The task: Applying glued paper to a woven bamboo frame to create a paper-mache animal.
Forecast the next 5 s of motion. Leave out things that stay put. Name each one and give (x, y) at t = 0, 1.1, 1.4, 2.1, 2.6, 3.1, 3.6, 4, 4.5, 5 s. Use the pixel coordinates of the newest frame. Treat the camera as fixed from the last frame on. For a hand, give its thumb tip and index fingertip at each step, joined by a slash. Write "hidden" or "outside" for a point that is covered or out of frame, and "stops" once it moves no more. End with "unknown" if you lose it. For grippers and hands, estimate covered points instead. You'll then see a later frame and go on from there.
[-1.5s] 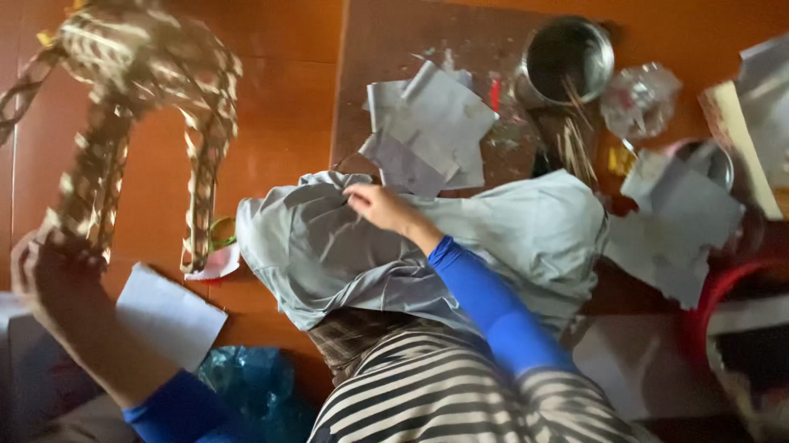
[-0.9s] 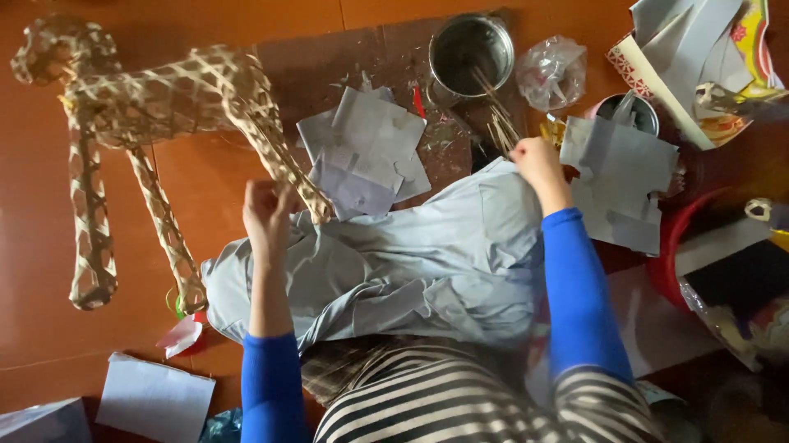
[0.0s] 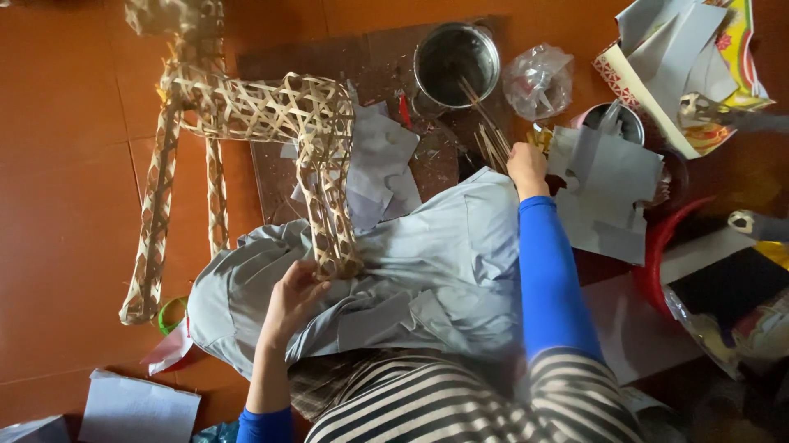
woven bamboo animal frame: (253, 108) (262, 140) (260, 135) (243, 140) (248, 139) (250, 139) (271, 135) (263, 137) (233, 148) (236, 148)
thin bamboo stick: hidden hidden (255, 164) (242, 158) (254, 160) (247, 163) (260, 162) (255, 163) (236, 170) (237, 170)
left hand: (329, 285)/(322, 269) (249, 170)/(245, 158) (240, 157)/(238, 147) (221, 154)/(246, 154) (231, 155)/(250, 157) (223, 162)/(222, 168) (241, 171)/(228, 151) (243, 165)/(233, 161) (195, 168)/(217, 161) (196, 171)/(216, 160)
right hand: (513, 153)/(512, 154) (442, 166)/(432, 144) (288, 175)/(268, 167) (272, 168)/(260, 160) (266, 162)/(266, 159) (265, 165)/(253, 162) (268, 165)/(255, 164) (268, 165)/(253, 164) (264, 166)/(250, 165) (261, 163)/(247, 166)

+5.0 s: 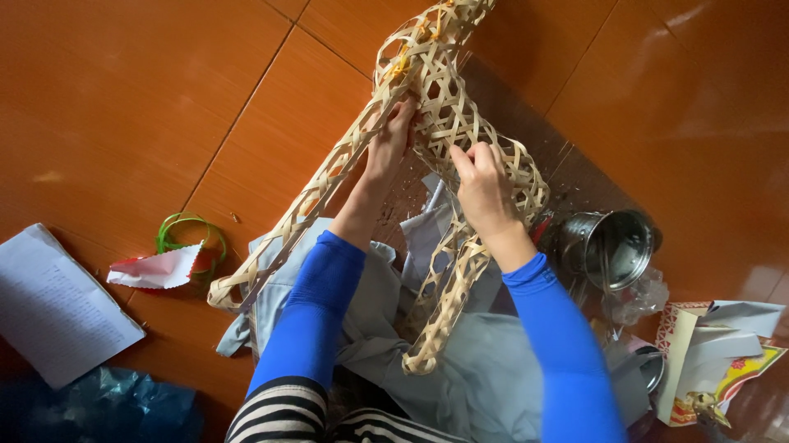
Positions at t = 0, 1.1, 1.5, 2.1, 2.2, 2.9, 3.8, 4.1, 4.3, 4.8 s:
woven bamboo animal frame: (456, 123) (455, 119) (452, 112) (461, 126) (454, 107) (433, 101) (442, 10) outside outside outside
thin bamboo stick: (436, 140) (431, 133) (427, 126) hidden hidden hidden hidden hidden hidden hidden
left hand: (404, 104)/(418, 105) (406, 99)/(418, 117) (408, 97)/(411, 95) (419, 127)/(410, 122) (426, 143)/(422, 142) (423, 156)/(428, 155) (423, 41)/(418, 19) outside unknown
right hand: (466, 162)/(452, 149) (458, 155)/(446, 135) (452, 146)/(440, 131) (573, 268)/(573, 256) (585, 302)/(584, 293) (545, 319)/(543, 318) (522, 302)/(519, 301) (527, 305)/(527, 304) (533, 301)/(531, 300) (532, 290)/(527, 290)

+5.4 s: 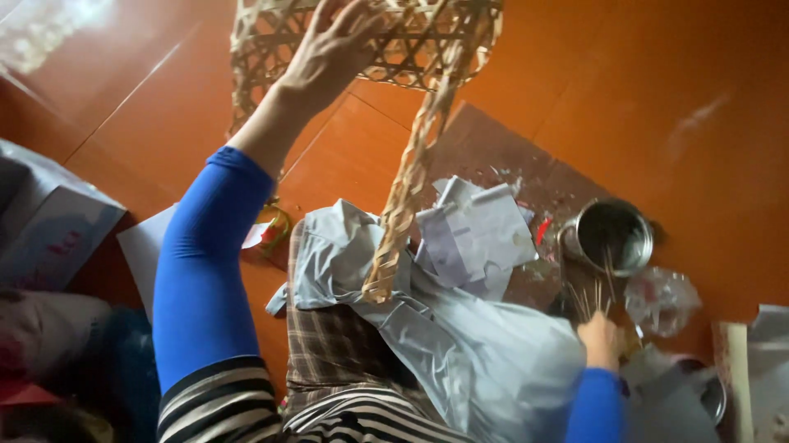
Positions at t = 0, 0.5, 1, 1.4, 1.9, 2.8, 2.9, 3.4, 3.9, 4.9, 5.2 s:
woven bamboo animal frame: (370, 37) (241, 44) (322, 147) (391, 155) (399, 154) (379, 150) (377, 146) (378, 146) (374, 151) (368, 146) (365, 144)
thin bamboo stick: hidden hidden hidden (448, 205) (410, 183) (409, 184) (411, 187) (417, 192) (412, 195) (407, 186) (412, 193)
left hand: (367, 53)/(367, 48) outside (393, 160)/(385, 155) (404, 185)/(399, 173) (395, 185)/(370, 160) (385, 170)/(379, 161) (387, 169)/(377, 155) (394, 173)/(388, 174) (394, 174)/(393, 179) (395, 174)/(377, 159) (388, 174)/(382, 161)

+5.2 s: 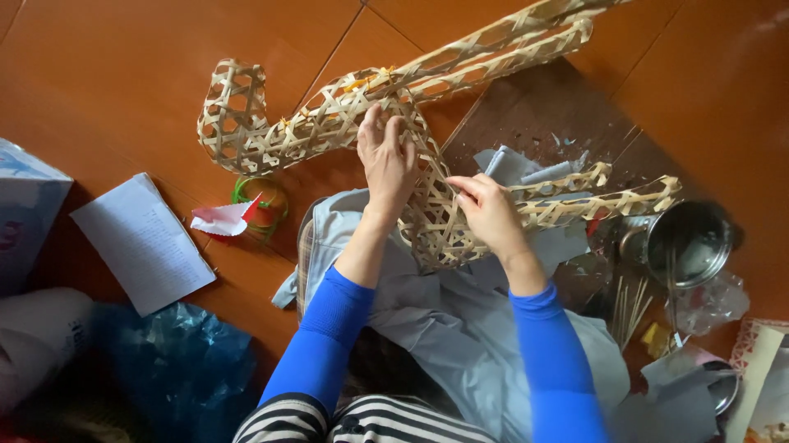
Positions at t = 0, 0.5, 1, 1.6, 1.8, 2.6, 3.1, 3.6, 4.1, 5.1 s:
woven bamboo animal frame: (409, 150) (408, 148) (407, 149) (411, 154) (411, 151) (414, 167) (264, 14) stops
glue brush: (672, 285) (672, 285) (672, 285) (672, 285) (672, 285) (672, 285) (672, 285) (657, 282) (639, 291) (524, 204)
grey paper sheet: (542, 221) (542, 221) (542, 221) (542, 221) (542, 221) (542, 221) (542, 221) (542, 221) (524, 232) (493, 210)
thin bamboo stick: (436, 167) (426, 156) (423, 154) (426, 148) (427, 149) hidden hidden hidden hidden hidden
left hand: (407, 137)/(400, 119) (405, 141)/(399, 120) (404, 143)/(395, 105) (409, 146)/(393, 105) (410, 145)/(395, 103) (396, 145)/(387, 123) (440, 184)/(442, 155) (446, 223)/(442, 204) (470, 233)/(468, 223) (434, 214)/(426, 195)
right hand: (456, 196)/(448, 177) (447, 174)/(438, 158) (440, 167)/(433, 152) (437, 160)/(436, 148) (438, 156)/(438, 147) (516, 205)/(518, 197) (524, 197)/(526, 186) (637, 302)/(651, 289) (594, 314)/(593, 299) (524, 253)/(532, 229)

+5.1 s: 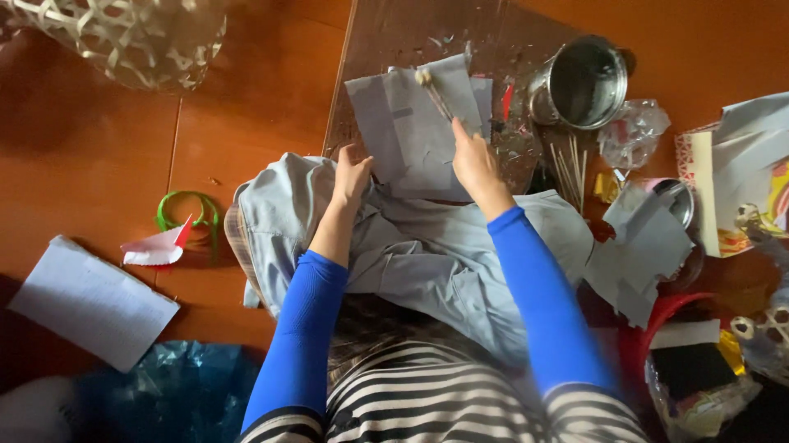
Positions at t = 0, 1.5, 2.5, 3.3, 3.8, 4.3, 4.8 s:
glue brush: (438, 98) (451, 163) (451, 163) (470, 162) (433, 108) (354, 110) (391, 191)
grey paper sheet: (419, 123) (414, 143) (414, 143) (404, 116) (406, 126) (399, 126) (393, 115)
light grey cloth: (413, 252) (401, 245) (397, 258) stops
left hand: (370, 155)/(356, 143) (333, 240)/(329, 225) (283, 356)/(284, 350) (372, 155)/(343, 139) (372, 160)/(365, 156) (368, 158)/(372, 165) (360, 156)/(370, 156)
right hand: (463, 147)/(460, 121) (476, 201)/(473, 185) (475, 198)/(472, 183) (488, 207)/(486, 184) (449, 158)/(454, 131) (389, 163)/(380, 138) (419, 229)/(413, 206)

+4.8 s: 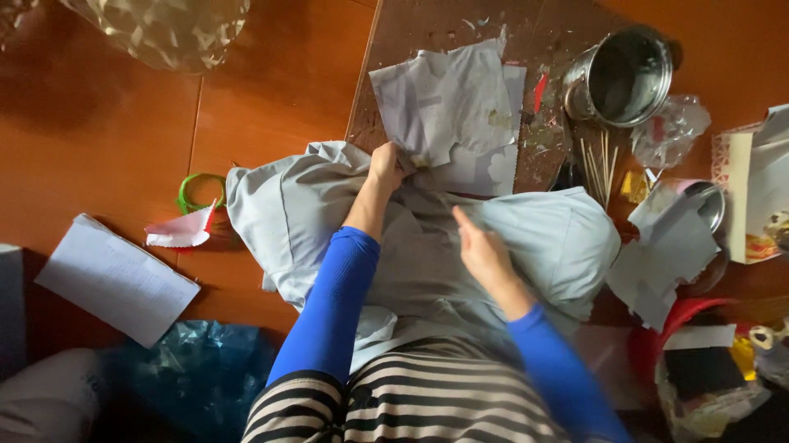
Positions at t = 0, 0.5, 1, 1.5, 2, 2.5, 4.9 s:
woven bamboo animal frame: (142, 22) (142, 22) (142, 22) (142, 22) (142, 22) (142, 22) (73, 137)
glue brush: (436, 187) (437, 103) (422, 95) (451, 175) (494, 159) (522, 158) hidden
left hand: (398, 145)/(408, 145) (394, 143)/(404, 142) (400, 134)/(414, 135) (397, 128)/(409, 130) (397, 138)/(410, 145) (405, 149)/(409, 146) (83, 193)/(84, 162)
right hand: (461, 228)/(456, 204) (454, 166)/(453, 135) (439, 152)/(437, 125) (482, 192)/(480, 186) (510, 191)/(508, 194) (533, 192)/(530, 196) unknown

